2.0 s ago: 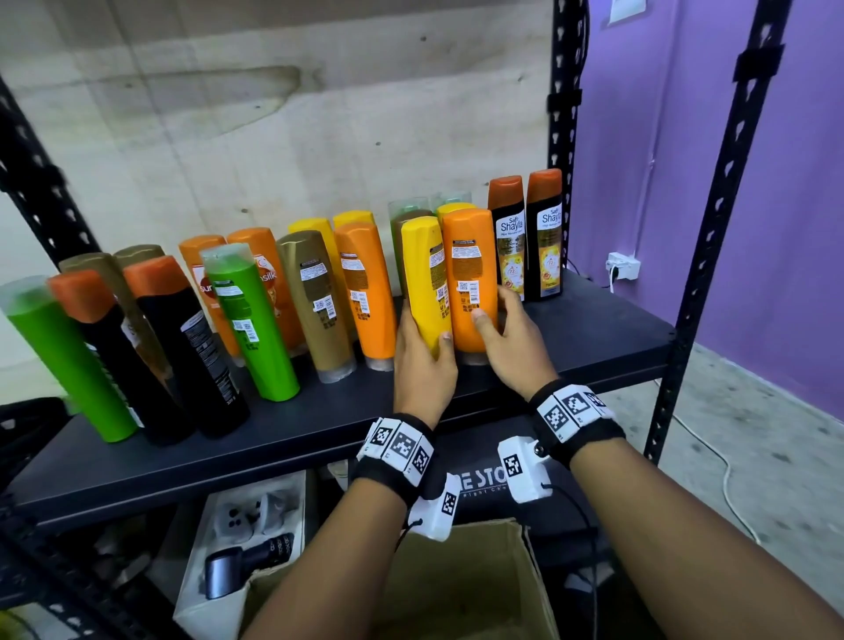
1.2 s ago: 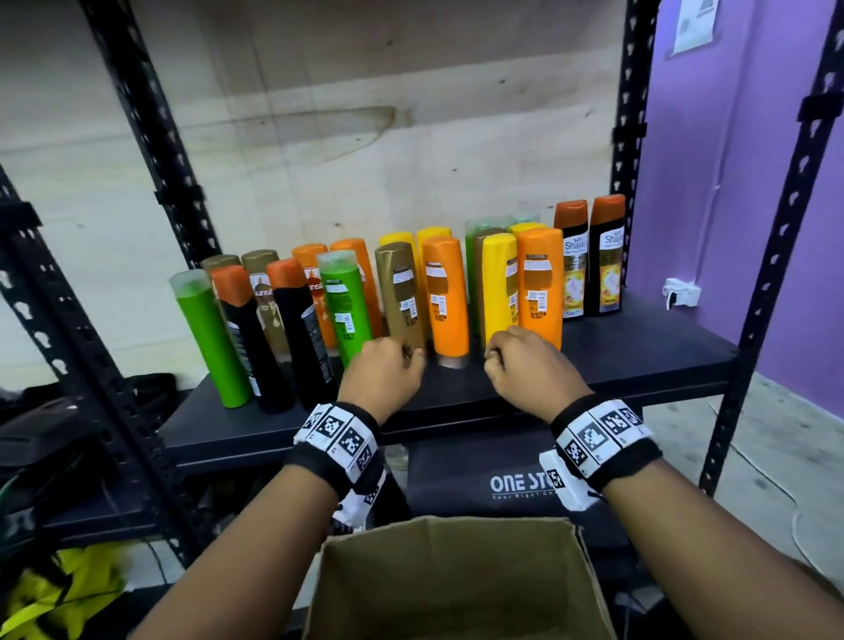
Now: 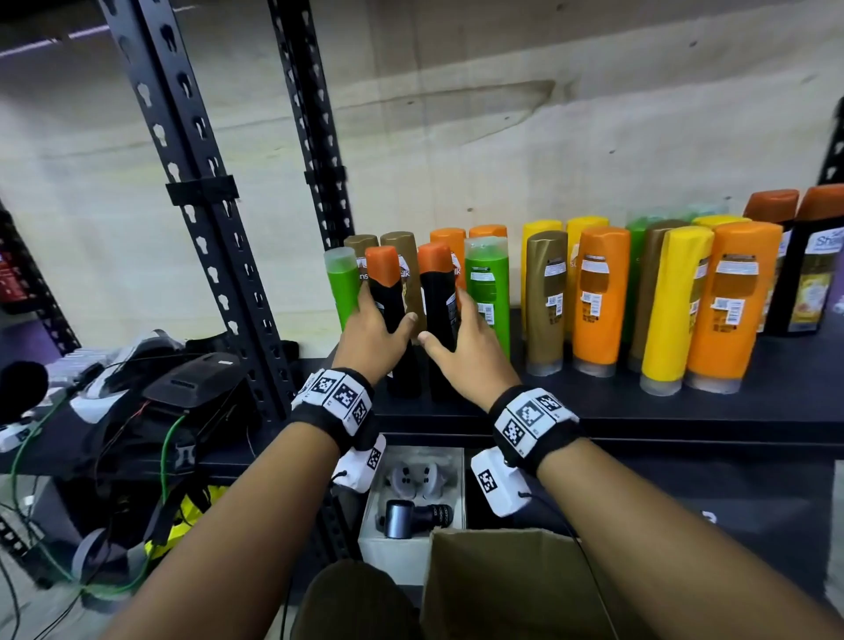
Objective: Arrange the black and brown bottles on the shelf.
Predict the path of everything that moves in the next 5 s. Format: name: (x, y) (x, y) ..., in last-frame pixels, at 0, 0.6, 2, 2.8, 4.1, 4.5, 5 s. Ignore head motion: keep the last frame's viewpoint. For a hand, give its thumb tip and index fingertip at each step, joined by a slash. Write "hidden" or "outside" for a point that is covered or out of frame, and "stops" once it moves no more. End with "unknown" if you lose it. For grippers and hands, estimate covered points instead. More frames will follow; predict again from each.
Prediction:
black bottle with orange cap: (392, 317) (405, 319) (796, 321) outside outside outside outside
black bottle with orange cap: (440, 317) (462, 318) outside outside outside stops
left hand: (413, 314)/(371, 280) (425, 317)/(388, 284) outside/(775, 265) outside/(825, 260) outside/(812, 279) (842, 305)/(824, 280) outside/(827, 278)
right hand: (423, 334)/(462, 286) (450, 341)/(482, 288) outside outside outside outside outside

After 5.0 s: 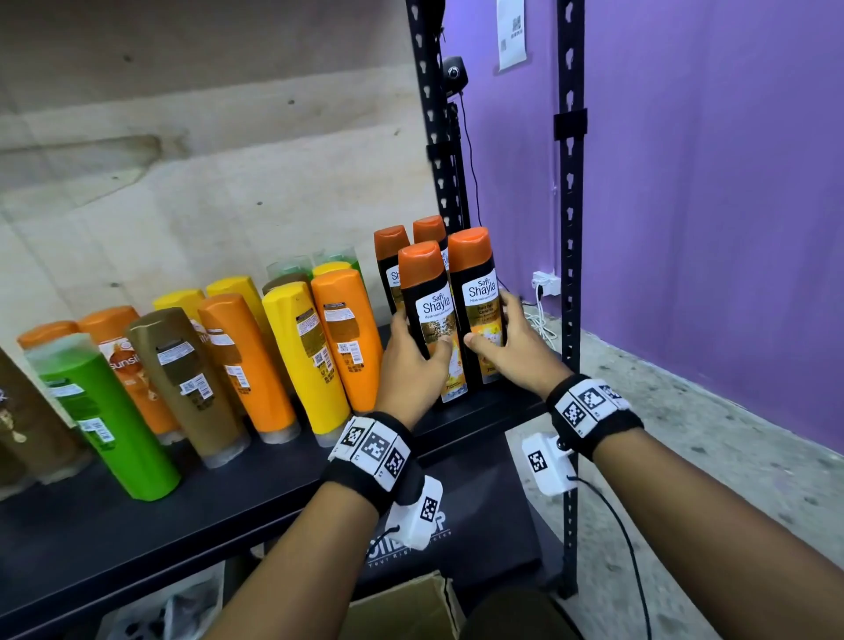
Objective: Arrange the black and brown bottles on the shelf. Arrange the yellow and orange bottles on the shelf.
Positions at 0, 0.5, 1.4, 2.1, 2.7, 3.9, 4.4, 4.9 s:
yellow conditioner bottle: (307, 363) (307, 363) (307, 363) (307, 363) (307, 363) (298, 364) (226, 379) (217, 396)
orange conditioner bottle: (351, 339) (351, 339) (351, 339) (351, 339) (351, 339) (351, 351) (305, 372) (293, 373)
black bottle with orange cap: (433, 322) (427, 315) (407, 288) (405, 286) (391, 296) stops
black bottle with orange cap: (477, 306) (471, 302) (445, 275) (443, 273) (427, 286) stops
left hand: (445, 334)/(416, 303) (441, 341)/(404, 299) (429, 322)/(389, 286) (428, 322)/(388, 290) (427, 330)/(428, 347) (323, 376)/(291, 362) (264, 387)/(229, 373) (255, 401)/(221, 383)
right hand: (466, 336)/(489, 290) (465, 331)/(484, 269) (440, 311)/(459, 260) (441, 310)/(459, 264) (453, 326)/(457, 321) (351, 367)/(370, 334) (309, 386)/(325, 346) (339, 359)/(348, 358)

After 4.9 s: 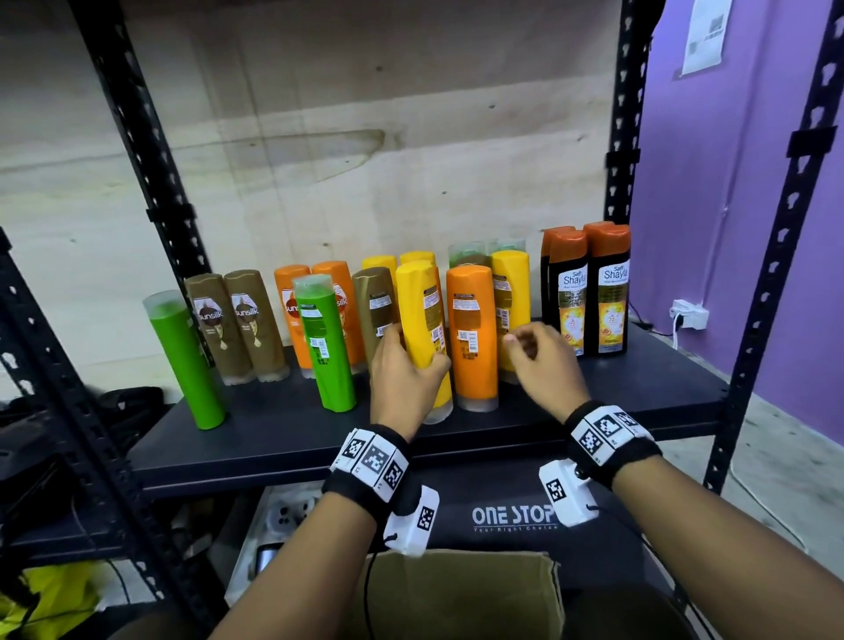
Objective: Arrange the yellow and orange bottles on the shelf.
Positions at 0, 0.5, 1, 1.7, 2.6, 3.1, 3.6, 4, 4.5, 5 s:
yellow conditioner bottle: (423, 339) (431, 342) (455, 346) (579, 345) (610, 313) stops
orange conditioner bottle: (473, 337) (473, 337) (473, 337) (473, 337) (473, 337) (473, 337) (473, 337) (473, 337) (472, 335) (433, 344)
yellow conditioner bottle: (512, 303) (513, 311) (524, 324) (632, 333) (656, 315) stops
brown conditioner bottle: (470, 260) (470, 260) (470, 260) (470, 260) (470, 260) (470, 260) (470, 260) (470, 260) (470, 260) (473, 321)
left hand: (442, 351)/(417, 332) (449, 352)/(423, 329) (473, 359)/(449, 335) (598, 360)/(566, 329) (621, 332)/(589, 308) (608, 351)/(589, 337) (545, 362)/(539, 375) (473, 362)/(447, 355) (488, 362)/(447, 328) (449, 367)/(416, 341)
right hand: (507, 335)/(512, 336) (504, 337)/(526, 315) (517, 344)/(535, 325) (626, 353)/(641, 332) (649, 343)/(671, 326) (673, 359)/(686, 336) (596, 357)/(599, 364) (521, 361)/(527, 367) (510, 362)/(517, 366) (471, 333)/(500, 291)

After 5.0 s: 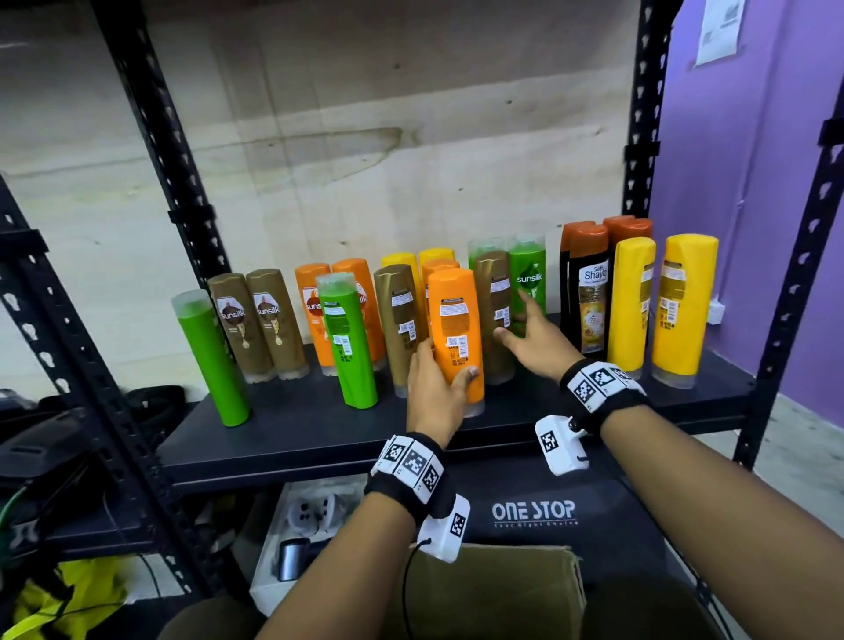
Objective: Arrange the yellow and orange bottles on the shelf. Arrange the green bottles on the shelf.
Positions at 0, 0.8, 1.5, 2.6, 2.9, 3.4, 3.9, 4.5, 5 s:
orange conditioner bottle: (456, 340) (441, 338) (439, 326) stops
brown conditioner bottle: (494, 317) (501, 329) (396, 360) (385, 349) stops
green shampoo bottle: (347, 340) (347, 340) (347, 340) (347, 340) (347, 340) (347, 348) (354, 353) (330, 353) (316, 354)
left hand: (472, 363)/(439, 337) (454, 363)/(426, 341) (352, 424)/(344, 410) (351, 429)/(345, 414) (314, 409)/(321, 413) (235, 380)/(182, 354) (230, 393)/(189, 367) (223, 406)/(194, 375) (234, 386)/(203, 374)
right hand: (492, 329)/(520, 287) (499, 335)/(514, 314) (390, 371)/(409, 351) (387, 371)/(402, 341) (352, 357)/(361, 363) (296, 291)/(317, 264) (301, 305)/(308, 280) (273, 313)/(270, 286) (266, 326)/(302, 284)

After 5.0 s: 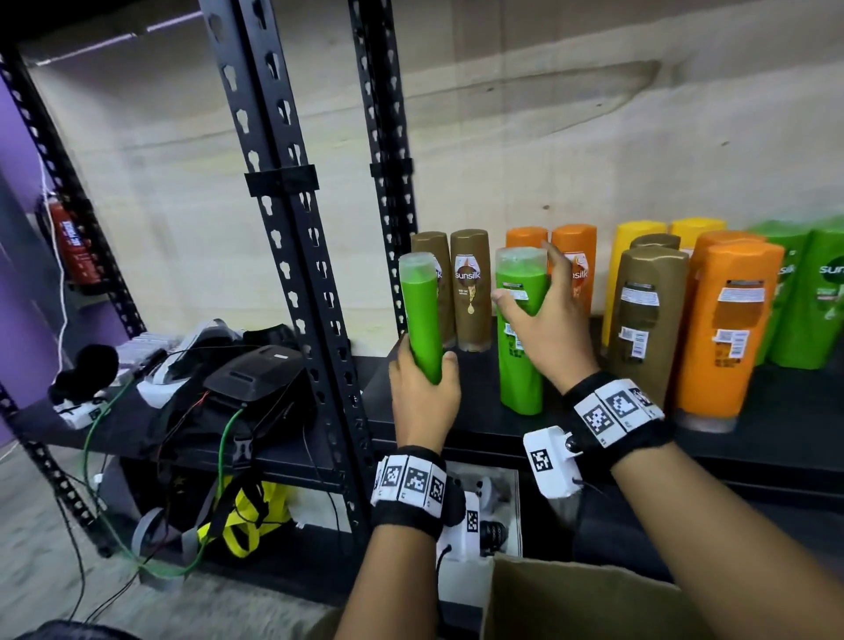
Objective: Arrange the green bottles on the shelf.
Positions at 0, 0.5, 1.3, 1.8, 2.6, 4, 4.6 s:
green shampoo bottle: (422, 323) (421, 319) (483, 339) (596, 344) outside (822, 323) (833, 328)
green shampoo bottle: (521, 330) (522, 330) (580, 352) (718, 366) outside outside outside
left hand: (448, 353)/(413, 334) (451, 336)/(431, 337) (516, 370)/(500, 368) (640, 382)/(618, 373) outside outside/(830, 344) unknown
right hand: (500, 293)/(543, 248) (499, 332)/(518, 312) (565, 349)/(581, 328) (720, 352)/(739, 328) outside outside outside

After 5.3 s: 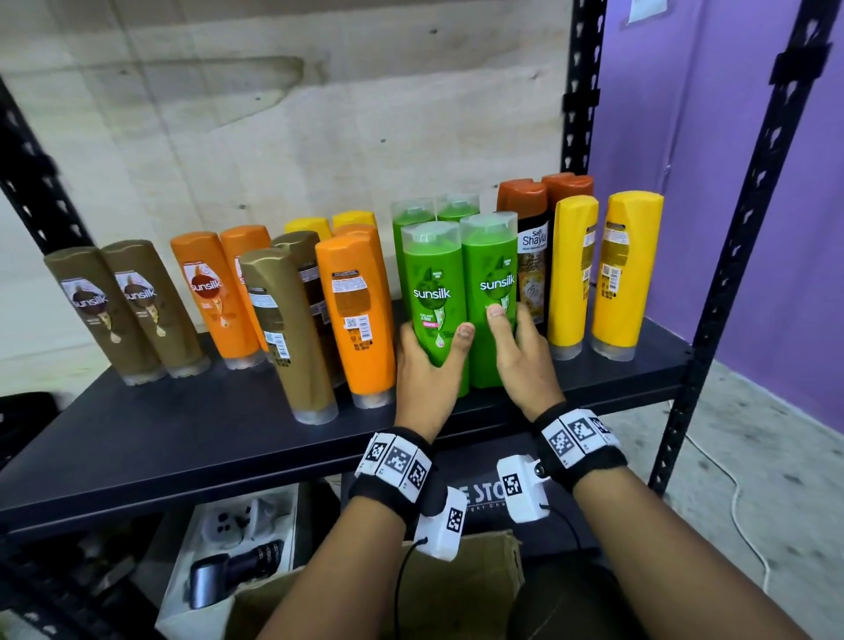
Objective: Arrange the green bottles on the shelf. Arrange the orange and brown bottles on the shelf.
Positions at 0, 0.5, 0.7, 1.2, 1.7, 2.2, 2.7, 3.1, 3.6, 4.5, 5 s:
green shampoo bottle: (437, 303) (436, 304) (434, 306) (434, 305) (437, 310) (430, 285) (423, 268) (421, 263) (420, 264) (422, 276) (422, 276)
green shampoo bottle: (491, 298) (493, 299) (491, 300) (491, 299) (491, 301) (481, 283) (469, 269) stops
left hand: (467, 327)/(437, 318) (454, 336)/(425, 328) (455, 336)/(424, 325) (462, 340)/(422, 315) (455, 302)/(409, 262) (444, 289)/(404, 254) (437, 283)/(398, 245) (435, 282)/(397, 242) (435, 280)/(392, 242) (446, 327)/(444, 336) (388, 342)/(323, 295)
right hand: (496, 306)/(489, 306) (501, 305)/(491, 305) (496, 306)/(491, 304) (472, 314)/(507, 267) (470, 315)/(518, 237) (461, 301)/(503, 236) (452, 284)/(487, 231) (454, 284)/(485, 230) (455, 282)/(486, 229) (468, 312)/(470, 304) (428, 326)/(428, 341)

